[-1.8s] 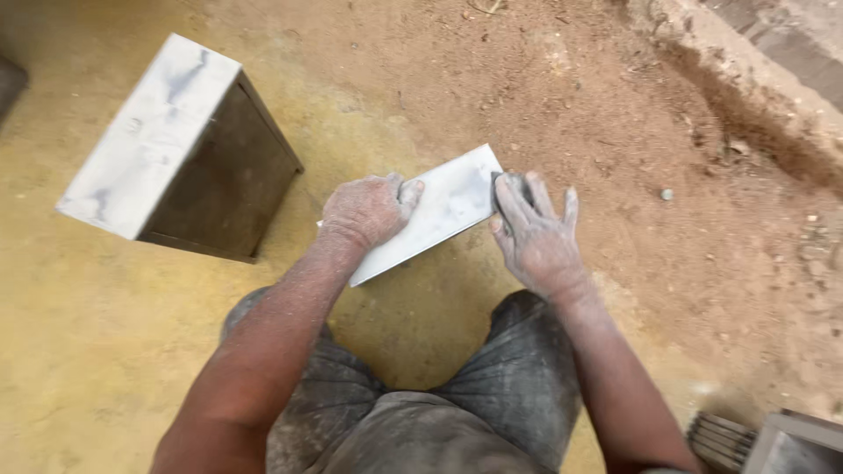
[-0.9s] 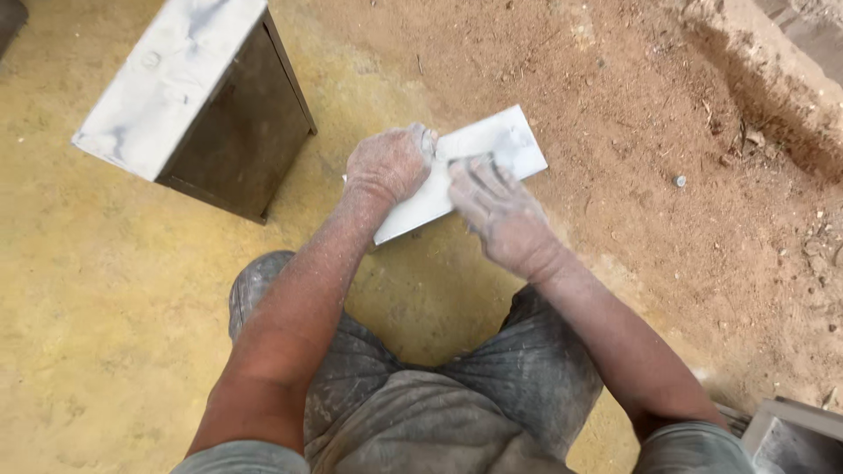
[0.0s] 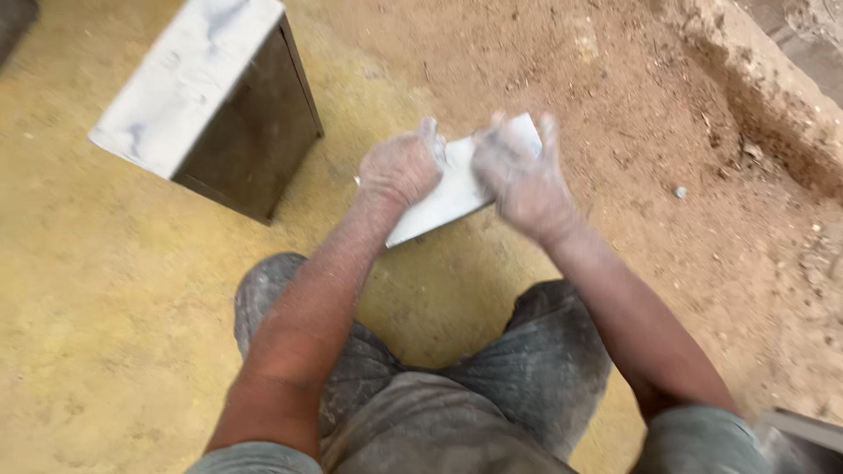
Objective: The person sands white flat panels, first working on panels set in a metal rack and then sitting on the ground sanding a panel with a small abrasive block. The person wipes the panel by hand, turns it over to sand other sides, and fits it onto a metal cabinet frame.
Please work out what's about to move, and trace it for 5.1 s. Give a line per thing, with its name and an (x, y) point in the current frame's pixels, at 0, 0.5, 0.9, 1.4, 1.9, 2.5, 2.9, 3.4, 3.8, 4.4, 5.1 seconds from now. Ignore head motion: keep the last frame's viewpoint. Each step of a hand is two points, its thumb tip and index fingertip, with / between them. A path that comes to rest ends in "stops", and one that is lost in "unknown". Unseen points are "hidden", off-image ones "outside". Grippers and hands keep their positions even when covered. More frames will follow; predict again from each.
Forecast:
folded gray sandpaper: (495, 158) (480, 152) (491, 174) (540, 160) (456, 194) (495, 167) (464, 187) (486, 194) (481, 183) (517, 194) hidden
left hand: (439, 145)/(426, 130) (438, 142)/(426, 127) (440, 144)/(426, 126) (438, 145)/(424, 128) (438, 142)/(425, 130) (439, 140)/(425, 129) (437, 139)/(423, 123) (438, 140)/(425, 129) (446, 144)/(422, 155) (440, 148)/(418, 157) (444, 149)/(422, 162)
right hand: (495, 169)/(488, 163) (489, 178)/(477, 162) (499, 188)/(486, 179) (499, 192)/(489, 175) (474, 210)/(463, 201) (471, 208)/(462, 198) (468, 206)/(460, 203) (504, 215)/(490, 186) (457, 218)/(473, 177) (465, 204)/(497, 190) (513, 153)/(523, 133)

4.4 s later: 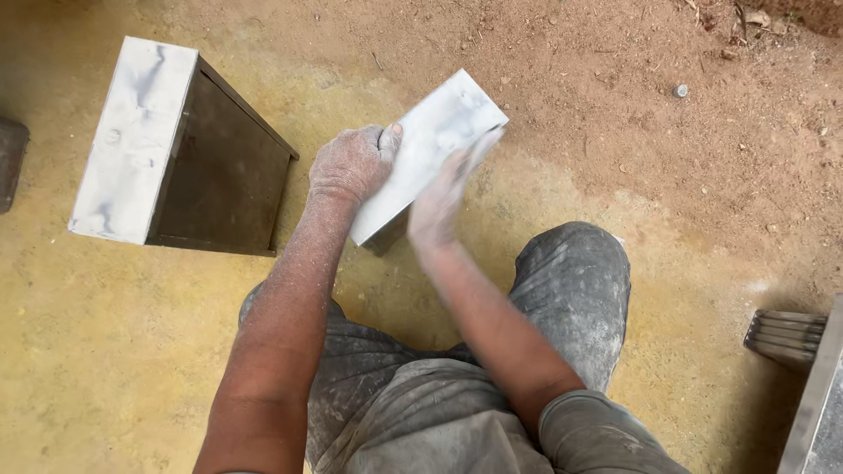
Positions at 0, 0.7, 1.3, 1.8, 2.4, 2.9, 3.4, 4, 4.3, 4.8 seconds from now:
metal box with white sanded sides: (415, 161) (415, 167) (412, 167) (410, 186) (359, 151) (381, 143) (385, 147) (390, 149) (387, 150) (396, 136)
folded gray sandpaper: (482, 147) hidden hidden (594, 166) (479, 181) (457, 154) (440, 154) (377, 75) (385, 89) (437, 104)
left hand: (394, 127)/(380, 144) (397, 128)/(386, 148) (390, 126)/(376, 150) (484, 139)/(446, 152) (361, 133)/(328, 103) (353, 85)/(326, 56) (358, 89)/(328, 61) (357, 91)/(325, 59) (353, 91)/(312, 63) (346, 80)/(296, 58)
right hand: (432, 174)/(464, 150) (470, 107)/(477, 84) (491, 124)/(490, 106) (610, 168)/(597, 167) (482, 198)/(490, 195) (438, 164)/(452, 127) (417, 141)/(430, 139) (376, 97)/(395, 89) (380, 112)/(394, 104) (424, 114)/(435, 103)

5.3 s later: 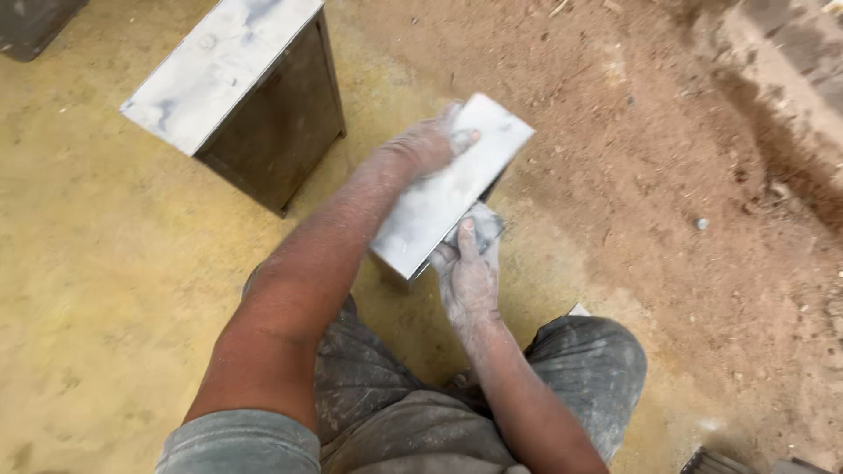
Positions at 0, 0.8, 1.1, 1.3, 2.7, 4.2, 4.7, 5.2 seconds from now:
metal box with white sanded sides: (445, 187) (484, 227) (482, 225) (485, 227) (482, 218) (484, 219) (489, 225) (492, 225)
folded gray sandpaper: (479, 229) (530, 225) (523, 220) (502, 214) (514, 212) (524, 289) (487, 243) (502, 250)
left hand: (473, 126)/(452, 92) (488, 177)/(492, 156) (482, 170)/(478, 136) (489, 154)/(475, 122) (486, 154)/(466, 110) (502, 160)/(490, 133) (477, 142)/(482, 121) (497, 162)/(500, 124)
right hand: (468, 218)/(475, 204) (511, 223)/(518, 218) (511, 230)/(515, 220) (504, 222)/(504, 216) (503, 220)/(497, 213) (513, 288)/(518, 279) (498, 264)/(496, 230) (512, 265)/(505, 238)

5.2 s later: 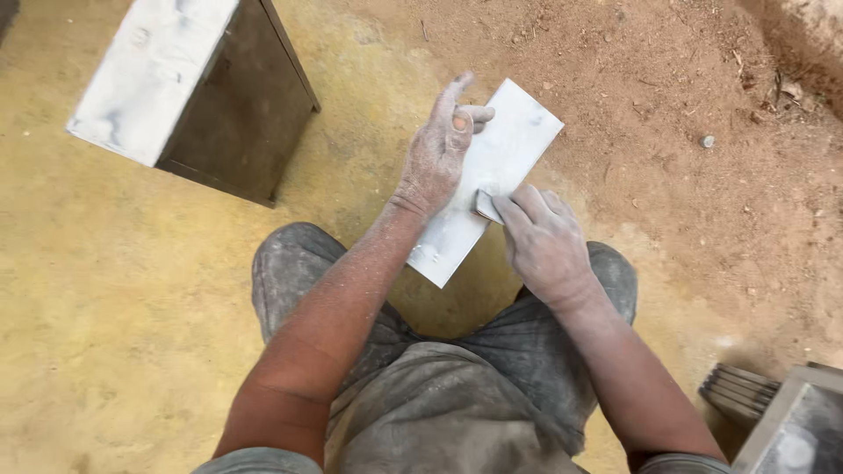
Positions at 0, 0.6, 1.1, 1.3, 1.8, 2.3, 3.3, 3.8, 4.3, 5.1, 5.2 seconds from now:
folded gray sandpaper: (490, 207) (511, 202) (570, 203) (515, 223) (465, 198) (477, 205) (480, 209) (500, 188) (487, 187) (502, 178) (494, 176)
left hand: (470, 116)/(469, 71) (474, 118)/(460, 71) (477, 119)/(464, 75) (458, 109)/(456, 73) (452, 116)/(440, 61) (474, 127)/(456, 67) (488, 125)/(465, 68) (474, 117)/(454, 62) stops
right hand: (503, 220)/(492, 195) (510, 201)/(489, 199) (559, 205)/(555, 189) (523, 234)/(519, 208) (466, 228)/(473, 197) (473, 211)/(479, 180) (516, 208)/(494, 195) (505, 194)/(492, 183) (510, 169)/(481, 186) (494, 184)/(493, 169) (487, 185)/(495, 181)

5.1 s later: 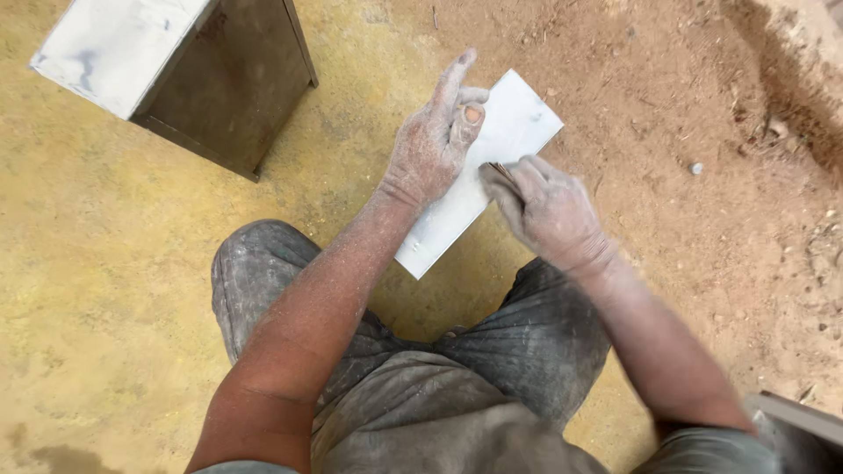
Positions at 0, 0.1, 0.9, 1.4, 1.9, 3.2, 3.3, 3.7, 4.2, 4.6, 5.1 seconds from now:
metal box with white sanded sides: (468, 175) (466, 173) (473, 176) (475, 178) (475, 181) (438, 134) stops
folded gray sandpaper: (501, 179) (493, 177) (506, 199) (512, 204) (510, 214) (507, 162) (529, 153) (454, 127) (458, 180) (490, 213) (512, 153)
left hand: (482, 108)/(464, 47) (481, 111)/(464, 48) (497, 116)/(471, 46) (500, 123)/(474, 52) (506, 129)/(481, 60) (430, 71)/(416, 30) (436, 70)/(415, 38) (436, 61)/(412, 44) (435, 51)/(408, 37) (422, 43)/(391, 20) (377, 58)/outside
right hand: (492, 184)/(493, 169) (485, 185)/(493, 181) (489, 193)/(501, 191) (495, 194)/(508, 196) (502, 216)/(517, 217) (495, 172)/(514, 143) (500, 183)/(513, 157) (450, 176)/(460, 124) (439, 204)/(453, 148) (451, 232)/(458, 182) (491, 141)/(490, 116)

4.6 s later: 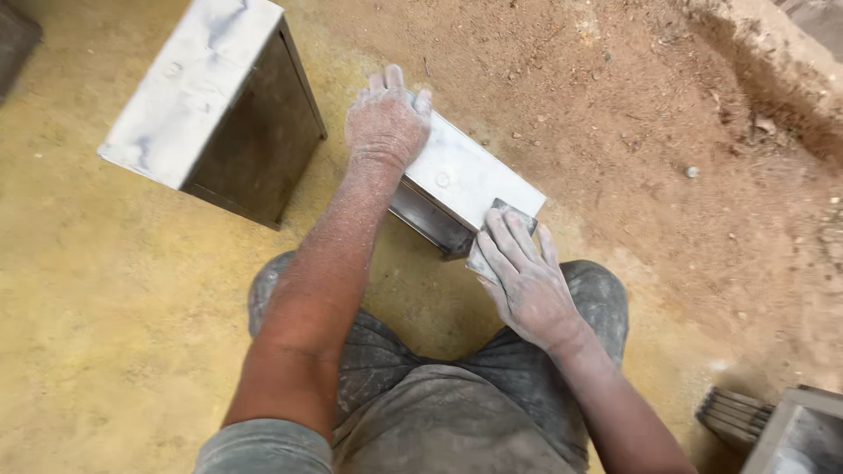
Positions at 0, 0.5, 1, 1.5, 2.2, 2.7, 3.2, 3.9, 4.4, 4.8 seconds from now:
metal box with white sanded sides: (450, 175) (447, 174) (450, 174) (434, 181) (448, 174) (449, 157) (377, 180) (386, 185) (388, 179) (375, 183)
folded gray sandpaper: (501, 237) (514, 180) (532, 221) (511, 253) (519, 222) (511, 180) (389, 184) (352, 103) (391, 144) (389, 126)
left hand: (421, 94)/(391, 77) (382, 111)/(349, 47) (421, 101)/(407, 68) (442, 127)/(424, 119) (435, 96)/(424, 67) (505, 217)/(473, 186) (364, 215)/(346, 193) (395, 239)/(334, 197) (395, 240)/(350, 192) (387, 238)/(355, 197)
right hand: (467, 258)/(468, 211) (493, 172)/(489, 149) (513, 235)/(514, 196) (501, 263)/(522, 223) (497, 247)/(494, 209) (507, 203)/(501, 175) (423, 183)/(384, 162) (349, 149)/(345, 144) (403, 167)/(375, 166) (413, 133)/(388, 105)

